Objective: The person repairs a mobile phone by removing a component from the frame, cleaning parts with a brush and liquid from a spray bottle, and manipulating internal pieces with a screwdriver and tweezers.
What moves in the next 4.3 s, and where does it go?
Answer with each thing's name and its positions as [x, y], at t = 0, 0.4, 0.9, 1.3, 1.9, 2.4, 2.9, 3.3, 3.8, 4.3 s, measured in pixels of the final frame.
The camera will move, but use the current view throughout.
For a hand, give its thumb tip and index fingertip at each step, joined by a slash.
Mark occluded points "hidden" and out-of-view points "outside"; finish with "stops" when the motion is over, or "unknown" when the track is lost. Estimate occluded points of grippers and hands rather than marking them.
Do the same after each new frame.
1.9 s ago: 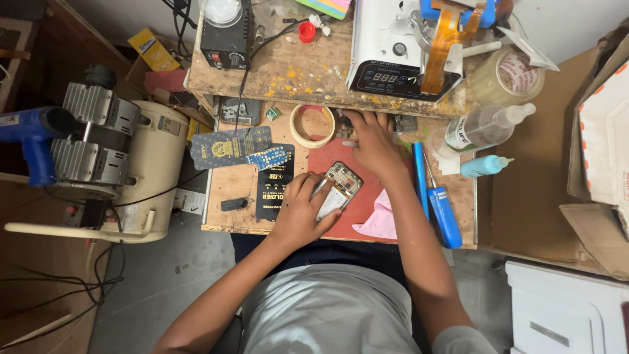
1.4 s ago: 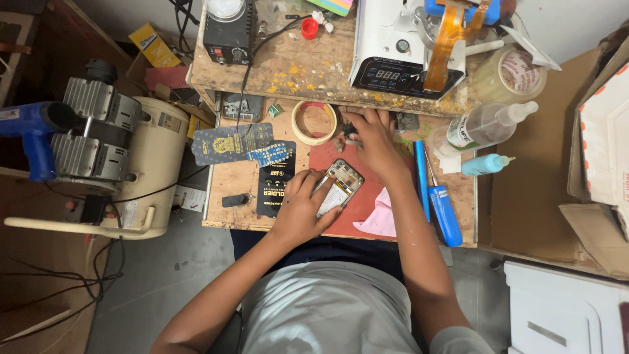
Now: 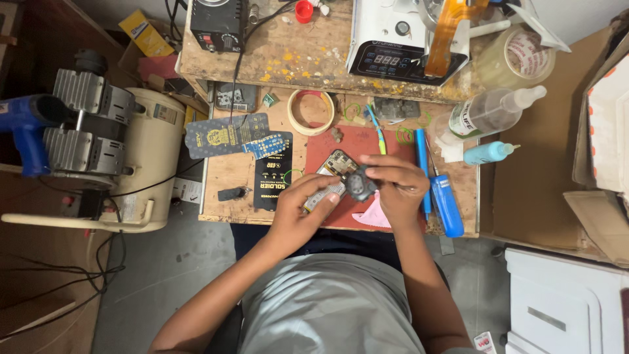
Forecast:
metal tweezers: [401, 186] [391, 160] [398, 157] [396, 164] [423, 158] [409, 159] [396, 161] stops
black phone camera cover: [358, 184] [334, 194] [321, 189] [289, 164] [279, 158] [268, 154] [245, 160] [233, 155] [252, 170] [252, 170]
left hand: [336, 199]/[335, 182] [328, 196]/[330, 191] [319, 188]/[320, 182] [289, 166]/[288, 161] [279, 164]/[272, 151] [274, 160]/[263, 149] [247, 156]/[245, 147] [239, 163]/[242, 149] [306, 182]/[305, 166] [310, 186]/[303, 182]
right hand: [376, 170]/[369, 171] [368, 165]/[370, 141] [400, 166]/[401, 133] [392, 168]/[400, 164] [427, 157]/[428, 151] [402, 170]/[412, 156] [352, 188]/[362, 168] [306, 232]/[301, 201] [334, 188]/[343, 156] [335, 198]/[343, 167]

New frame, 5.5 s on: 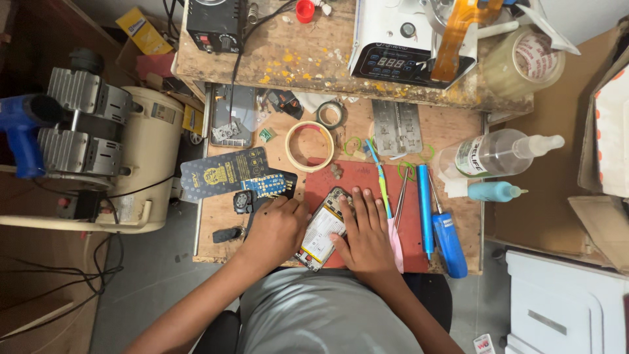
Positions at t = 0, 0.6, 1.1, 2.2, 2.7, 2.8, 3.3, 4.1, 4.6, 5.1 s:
opened smartphone with white battery: [323, 228] [323, 228] [323, 228] [323, 228] [323, 228] [331, 225] [336, 215] [349, 195] stops
cream masking tape roll: [309, 147] [309, 147] [309, 147] [309, 147] [309, 147] [309, 147] [309, 147] [309, 147] [315, 145] [296, 132]
left hand: [307, 218]/[301, 217] [305, 219]/[303, 216] [306, 223]/[302, 221] [303, 224]/[305, 216] [302, 223]/[304, 214] [303, 223]/[304, 217] [302, 223]/[303, 216] [300, 221]/[305, 204] [309, 173]/[304, 161] [292, 162]/[291, 150]
right hand: [332, 235]/[344, 197] [333, 238]/[343, 200] [333, 238]/[344, 201] [331, 237]/[343, 201] [329, 239]/[357, 198] [330, 239]/[357, 200] [324, 264]/[331, 230] [354, 246]/[339, 232] stops

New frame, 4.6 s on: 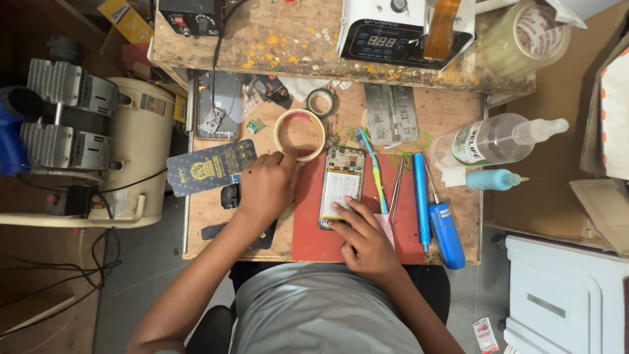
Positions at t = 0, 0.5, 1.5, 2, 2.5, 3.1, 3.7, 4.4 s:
cream masking tape roll: [299, 135] [277, 122] [272, 126] stops
small dark green tape roll: [319, 102] [319, 102] [333, 108] [334, 108] [334, 104] [325, 89] [321, 86] [321, 86]
left hand: [298, 164]/[293, 151] [280, 153]/[279, 140] [323, 139]/[319, 96] [316, 112]/[296, 73] [326, 120]/[334, 112] [323, 123]/[322, 121] [328, 123]/[324, 116] [309, 165]/[310, 154]

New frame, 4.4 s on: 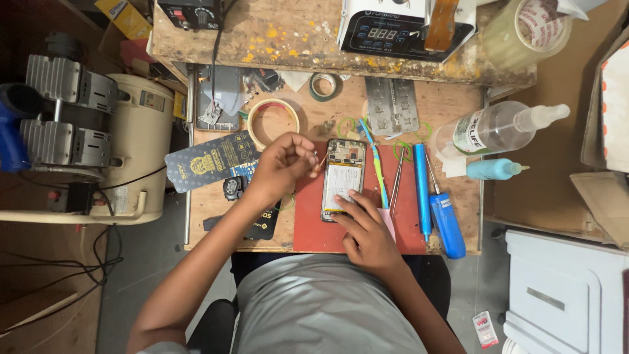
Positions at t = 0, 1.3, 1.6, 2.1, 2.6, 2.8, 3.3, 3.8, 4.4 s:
thin orange flex cable: [320, 162] [337, 195] [337, 193] [337, 186] [340, 184] [322, 177] [338, 194] [325, 160] [328, 153]
left hand: [311, 160]/[312, 149] [328, 194]/[330, 187] [331, 194]/[331, 185] [320, 188]/[320, 178] [324, 187]/[328, 181] [306, 171]/[316, 170] [335, 198]/[335, 191] [316, 163]/[317, 162] [322, 153]/[319, 152]
right hand: [350, 233]/[336, 217] [349, 186]/[349, 179] [349, 185]/[350, 178] [352, 182]/[351, 175] [355, 183]/[357, 183] [349, 190]/[350, 186] [345, 193]/[344, 190] stops

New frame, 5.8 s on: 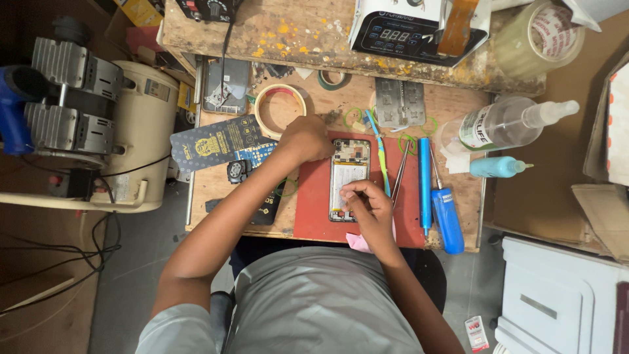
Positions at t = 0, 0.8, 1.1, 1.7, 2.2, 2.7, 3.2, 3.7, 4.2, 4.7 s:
metal tweezers: [400, 173] [400, 173] [400, 173] [400, 173] [400, 173] [400, 173] [400, 173] [401, 171] [399, 158] [406, 208]
thin orange flex cable: hidden hidden [339, 150] [323, 151] [316, 150] [309, 149] [300, 152] stops
grey screen protector with gold crest: [216, 143] [216, 143] [216, 143] [216, 143] [216, 143] [216, 143] [215, 145] [197, 144] stops
blue circuit board with gold pads: [257, 154] [257, 154] [257, 154] [257, 154] [257, 154] [257, 154] [243, 157] [235, 154] stops
left hand: [328, 151]/[319, 144] [330, 149]/[320, 149] [332, 148]/[321, 140] [315, 154]/[319, 146] [315, 155]/[314, 152] [312, 151]/[307, 153] [289, 155]/[293, 151] [308, 181]/[313, 168] [341, 217]/[337, 183] [344, 214]/[340, 181]
right hand: [349, 193]/[344, 191] [349, 192]/[345, 189] [349, 193]/[345, 190] [349, 193]/[344, 191] [348, 194]/[344, 191] [349, 194]/[345, 191] [366, 199]/[361, 195] [404, 186]/[410, 179] [400, 177]/[404, 180] [400, 199]/[406, 200]

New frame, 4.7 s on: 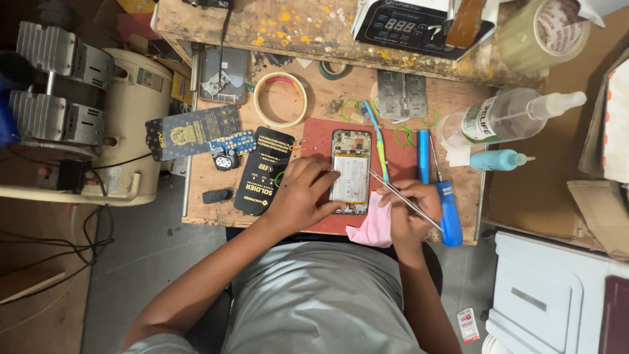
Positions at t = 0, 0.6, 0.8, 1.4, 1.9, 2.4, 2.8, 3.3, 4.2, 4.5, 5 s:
metal tweezers: [405, 201] [384, 191] [383, 191] [380, 189] [378, 187] [377, 188] [381, 189] [404, 152] [383, 169] stops
right hand: [399, 192]/[404, 193] [379, 183]/[381, 187] [378, 184]/[378, 185] [376, 182]/[379, 182] [368, 180]/[373, 181] [368, 180]/[372, 182] [371, 178]/[377, 171] [396, 151]/[397, 143] [377, 162]/[382, 162] stops

